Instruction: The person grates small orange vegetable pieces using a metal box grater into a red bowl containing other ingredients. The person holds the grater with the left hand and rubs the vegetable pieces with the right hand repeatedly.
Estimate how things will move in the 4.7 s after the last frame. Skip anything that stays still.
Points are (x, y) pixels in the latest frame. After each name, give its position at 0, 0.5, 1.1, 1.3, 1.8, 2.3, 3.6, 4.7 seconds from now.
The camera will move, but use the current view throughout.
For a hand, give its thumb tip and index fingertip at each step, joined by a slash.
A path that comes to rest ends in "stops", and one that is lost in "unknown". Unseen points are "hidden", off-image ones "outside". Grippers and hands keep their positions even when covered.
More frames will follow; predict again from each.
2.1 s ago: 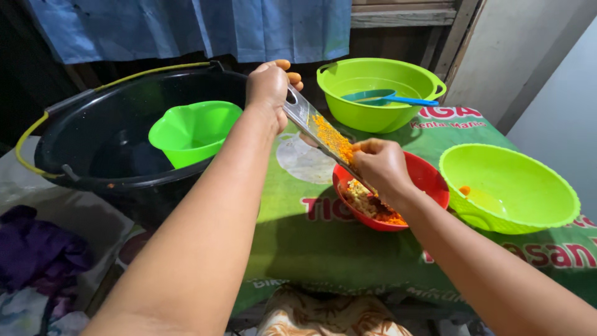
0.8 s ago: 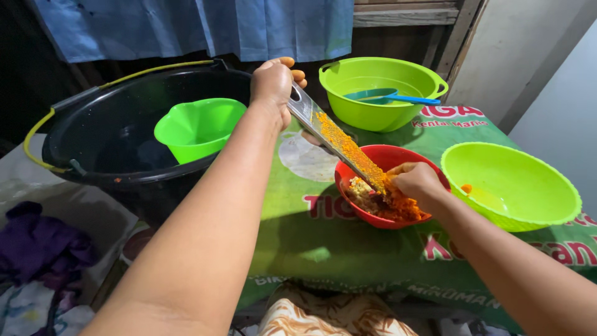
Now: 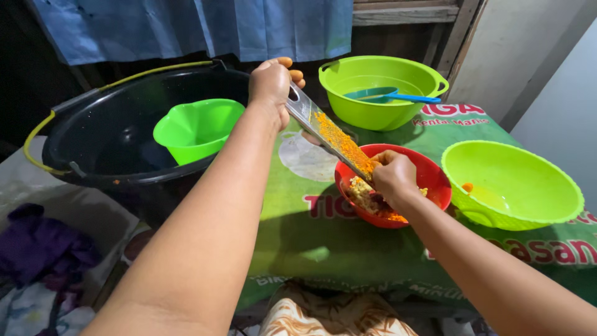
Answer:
small orange turmeric piece: (376, 164) (379, 166) (379, 162) (382, 168) (375, 163) (368, 159) (449, 148) (378, 169)
right hand: (379, 170)/(373, 166) (386, 171)/(381, 167) (386, 170)/(382, 161) (389, 173)/(384, 165) (381, 163)/(377, 163) (378, 163)/(371, 151) (453, 149)/(452, 149) (375, 165)/(373, 165)

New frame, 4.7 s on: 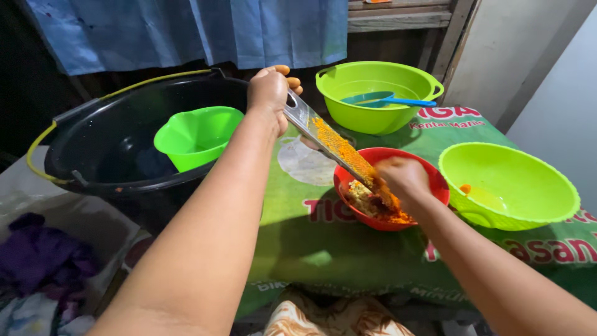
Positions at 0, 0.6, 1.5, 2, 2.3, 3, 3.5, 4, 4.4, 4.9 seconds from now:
small orange turmeric piece: (376, 173) (376, 174) (370, 164) (374, 164) (334, 133) (369, 162) (374, 168) (378, 174) (381, 179) (335, 144)
right hand: (373, 169)/(371, 169) (373, 164)/(373, 165) (369, 156)/(368, 157) (370, 160)/(368, 161) (347, 140)/(346, 141) (367, 162)/(364, 157) (369, 165)/(369, 167) (368, 164)/(365, 171) (383, 182)/(378, 179) (356, 153)/(348, 145)

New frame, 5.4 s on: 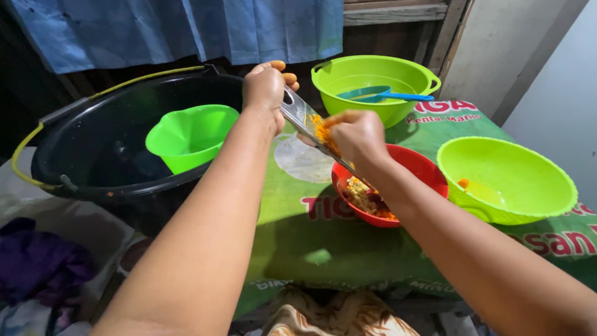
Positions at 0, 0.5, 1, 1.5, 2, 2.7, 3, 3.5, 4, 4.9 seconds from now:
small orange turmeric piece: (326, 127) (322, 119) (372, 158) (370, 153) (376, 164) (345, 134) (375, 163) (380, 166) (373, 155) (354, 154)
right hand: (346, 137)/(341, 136) (348, 133)/(339, 130) (381, 161)/(377, 161) (366, 150)/(362, 148) (370, 152)/(367, 150) (362, 147)/(350, 137) (378, 154)/(377, 155) (381, 169)/(378, 159) (376, 158)/(373, 157) (357, 160)/(354, 151)

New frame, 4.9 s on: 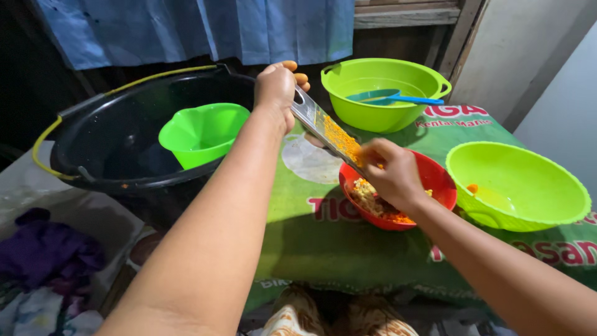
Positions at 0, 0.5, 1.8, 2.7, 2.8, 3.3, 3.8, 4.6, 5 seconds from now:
small orange turmeric piece: (361, 156) (392, 179) hidden hidden hidden hidden hidden hidden hidden
small orange turmeric piece: (472, 189) (472, 189) (432, 137) (345, 142) (371, 165) (371, 165) (360, 153) (338, 134) (375, 171)
right hand: (364, 162)/(361, 153) (401, 177)/(387, 168) (436, 149)/(433, 141) (358, 145)/(356, 143) (372, 161)/(370, 164) (368, 154)/(370, 155) (365, 146)/(362, 146) (347, 135)/(347, 132) (375, 155)/(375, 155)

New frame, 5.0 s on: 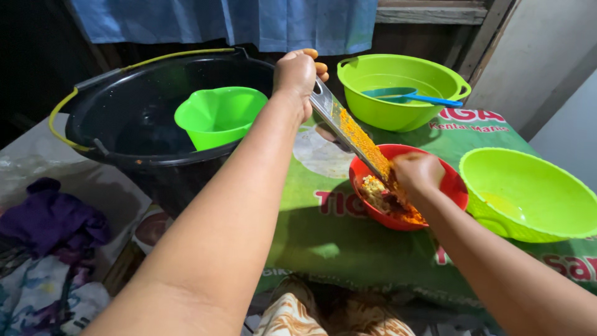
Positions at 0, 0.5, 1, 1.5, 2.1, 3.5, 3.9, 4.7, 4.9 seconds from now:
small orange turmeric piece: (392, 169) (389, 166) (390, 166) (389, 161) (371, 139) (379, 146) (398, 174) (365, 132) (395, 166)
right hand: (392, 152)/(392, 153) (390, 155)/(388, 153) (395, 157)/(396, 157) (392, 154)/(392, 156) (380, 143)/(375, 137) (383, 151)/(379, 143) (392, 165)/(391, 162) (371, 134)/(368, 128) (396, 157)/(397, 157)

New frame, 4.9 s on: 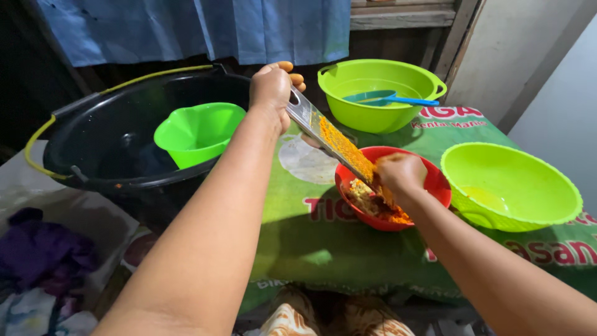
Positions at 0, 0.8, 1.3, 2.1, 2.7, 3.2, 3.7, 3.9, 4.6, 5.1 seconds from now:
small orange turmeric piece: (376, 169) (326, 120) (336, 129) (374, 166) (340, 123) (364, 169) (358, 154) (403, 149) (371, 167) (354, 150)
right hand: (377, 160)/(378, 160) (337, 124)/(336, 120) (348, 135)/(346, 132) (377, 161)/(377, 163) (351, 128)/(344, 123) (372, 171)/(364, 164) (360, 150)/(357, 142) (403, 149)/(398, 141) (381, 165)/(374, 157) (361, 155)/(353, 143)

